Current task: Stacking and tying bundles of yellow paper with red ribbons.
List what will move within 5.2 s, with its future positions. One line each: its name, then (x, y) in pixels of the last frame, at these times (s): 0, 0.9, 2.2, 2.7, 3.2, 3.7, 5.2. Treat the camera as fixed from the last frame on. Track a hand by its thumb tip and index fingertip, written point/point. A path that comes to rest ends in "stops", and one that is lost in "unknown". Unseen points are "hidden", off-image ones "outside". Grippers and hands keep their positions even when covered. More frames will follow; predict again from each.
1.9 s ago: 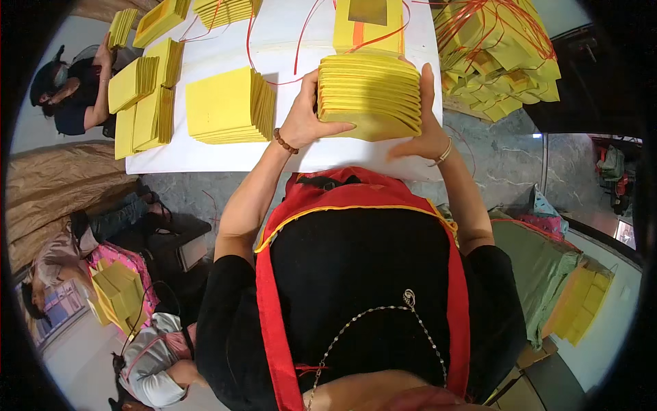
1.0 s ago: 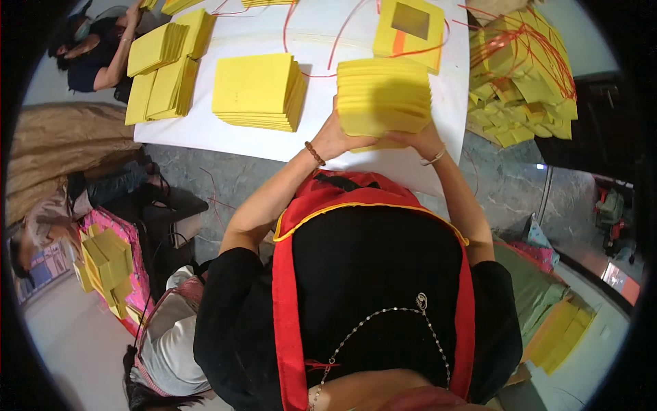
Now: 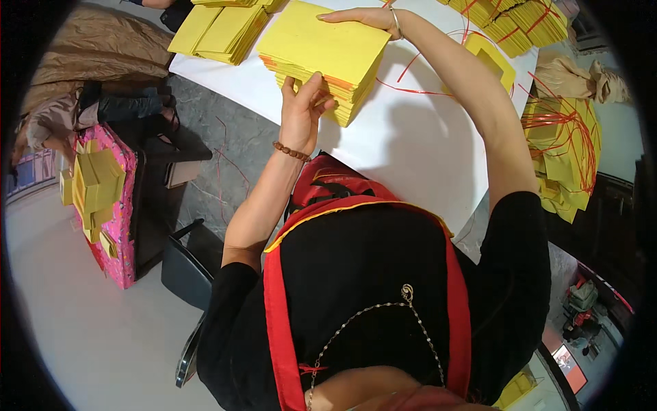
stack of yellow paper: (324, 49) (329, 66) (333, 70) (331, 70) (337, 67) (337, 67) (324, 72)
red ribbon: (411, 90) (411, 90) (411, 90) (428, 95) (486, 39) (493, 38) (327, 53)
left hand: (315, 75)/(313, 74) (286, 91)/(274, 85) (342, 74)/(340, 50) (341, 75)/(339, 51) (345, 73)/(342, 50) (343, 75)/(339, 53) (320, 66)/(317, 71)
right hand: (323, 18)/(319, 36) (327, 42)/(328, 55) (491, 95)/(498, 100) (432, 99)/(425, 87) unknown

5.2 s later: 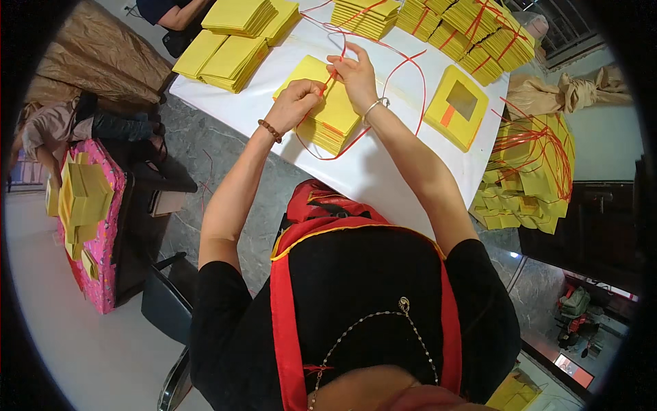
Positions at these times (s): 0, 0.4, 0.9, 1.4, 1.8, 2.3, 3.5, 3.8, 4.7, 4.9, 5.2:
stack of yellow paper: (321, 101) (321, 101) (321, 101) (321, 101) (321, 101) (321, 101) (325, 104) (324, 103) (331, 109) stops
red ribbon: (332, 80) (330, 83) (318, 96) (305, 115) (301, 114) (299, 112) (310, 96) stops
left hand: (318, 96)/(314, 101) (318, 101)/(315, 103) (303, 131)/(305, 123) (236, 211)/(243, 215) (235, 232)/(240, 236) (294, 142)/(282, 126) (293, 143)/(305, 141) (297, 144)/(309, 144) (304, 140)/(295, 139) (305, 138)/(298, 137) (300, 133)/(299, 128)
right hand: (336, 59)/(341, 46) (336, 64)/(338, 63) (336, 67)/(338, 64) (335, 66)/(338, 62) (337, 67)/(342, 61) (339, 66)/(344, 62) (347, 65)/(349, 67) (350, 66)/(353, 69) (343, 80)/(338, 88) (339, 82)/(333, 90) (348, 92)/(340, 100)

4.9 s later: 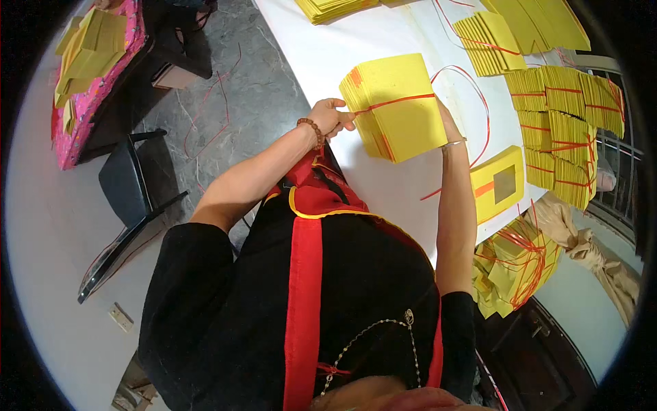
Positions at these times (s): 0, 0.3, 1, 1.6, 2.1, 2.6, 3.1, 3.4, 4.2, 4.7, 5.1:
stack of yellow paper: (394, 106) (395, 107) (399, 186) (395, 220) (395, 230) (395, 236) (397, 241) (397, 239) (401, 236) (396, 236) (393, 226)
red ribbon: (393, 101) (395, 100) (342, 185) (346, 186) (356, 196) (435, 143) (380, 168) (397, 156) (376, 175) (370, 176) (380, 175)
left hand: (352, 114)/(345, 105) (352, 106)/(353, 98) (365, 139)/(394, 112) (369, 145)/(409, 164) (374, 157)/(411, 179) (374, 160)/(410, 177) (415, 152)/(443, 160) (461, 165)/(484, 171) (446, 174)/(443, 161) (438, 174)/(461, 178) (488, 218)/(499, 213)
right hand: (425, 90)/(411, 89) (425, 104)/(410, 101) (445, 166)/(432, 155) (447, 205)/(435, 192) (467, 184)/(452, 178) (448, 162)/(436, 171) (418, 161)/(405, 160) (415, 168)/(399, 155) (428, 163)/(413, 154) (417, 175)/(409, 174) (427, 182)/(413, 174)

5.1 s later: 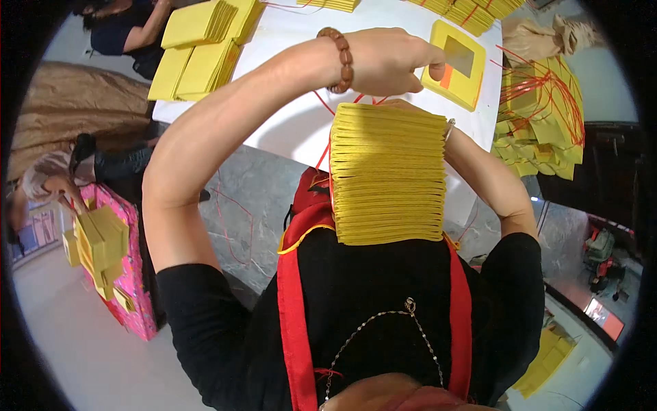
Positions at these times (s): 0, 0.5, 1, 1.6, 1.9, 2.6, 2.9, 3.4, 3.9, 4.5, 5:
stack of yellow paper: (389, 175) (389, 164) (368, 145) (322, 145) (318, 150) (345, 146) (348, 146) (364, 138) (373, 137) stops
red ribbon: (328, 149) (382, 114) (363, 190) (316, 138) (305, 142) (406, 150) (427, 151) (365, 124) (310, 130) (316, 141) (321, 133)
left hand: (423, 87)/(433, 74) (403, 202)/(405, 149) (358, 169)/(352, 112) (280, 139)/(284, 122) (280, 144)/(284, 139) (306, 146)/(298, 144) (310, 146)/(301, 145) (336, 140)/(322, 143) (339, 148)/(328, 141) (322, 124)/(331, 113) (288, 124)/(290, 118)
right hand: (375, 119)/(364, 124) (376, 109)/(359, 117) (370, 130)/(356, 138) (362, 135)/(349, 139) (380, 133)/(367, 130) (440, 153)/(428, 145) (470, 161)/(468, 153) (375, 138)/(374, 132) (326, 136)/(333, 136) (326, 142)/(327, 140) (327, 127)/(328, 132)

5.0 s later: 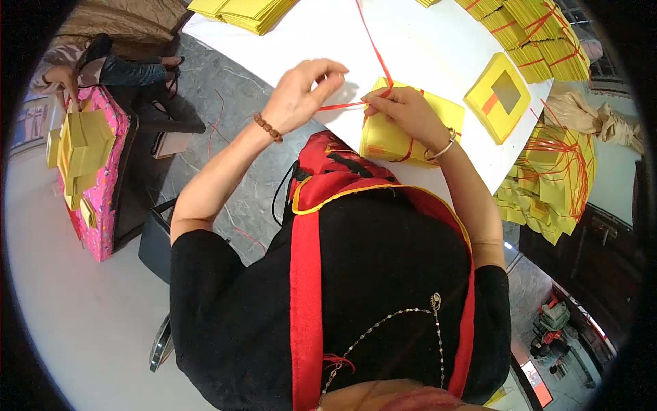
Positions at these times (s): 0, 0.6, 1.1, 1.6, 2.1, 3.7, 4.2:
stack of yellow paper: (411, 123) (409, 124) (404, 123) (404, 124) (402, 126) (400, 114) (396, 117)
red ribbon: (364, 102) (352, 106) (367, 124) (369, 117) (369, 101) (379, 86) (365, 90)
left hand: (339, 79)/(342, 74) (368, 100)/(374, 97) (365, 101)/(376, 99) (362, 74)/(368, 73) (359, 62)/(366, 51) (334, 35)/(343, 31) (336, 50)/(343, 44)
right hand: (372, 99)/(368, 105) (374, 111)/(368, 105) (380, 105)/(380, 103) (382, 100)/(382, 102) (385, 98)/(381, 92) (409, 100)/(405, 96) (381, 99)/(377, 101)

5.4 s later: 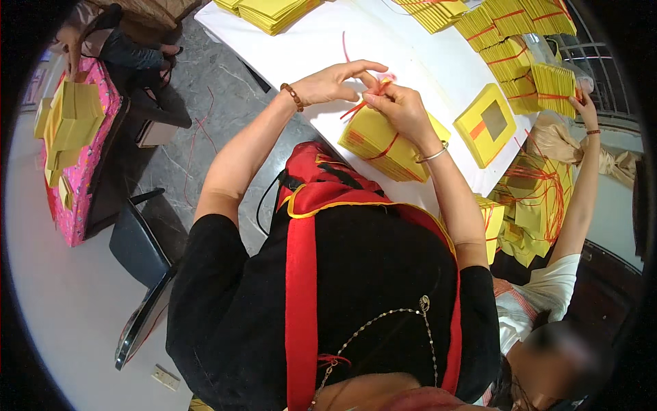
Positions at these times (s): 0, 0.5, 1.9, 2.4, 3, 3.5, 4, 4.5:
red ribbon: (375, 92) (379, 88) (375, 91) (368, 99) (378, 109) (376, 109) (373, 96) (375, 95)
left hand: (353, 99)/(385, 72) (365, 104)/(363, 103) (359, 92)/(357, 96) (359, 111)/(362, 104) (368, 97)/(371, 97) (367, 86)/(375, 92) (366, 83)/(371, 78) (367, 82)/(371, 82)
right hand: (369, 97)/(372, 101) (369, 96)/(369, 99) (371, 93)/(376, 94) (373, 99)/(378, 102) (379, 106)/(377, 104) (381, 96)/(378, 90) (376, 93)/(378, 89) (376, 92)/(386, 93)

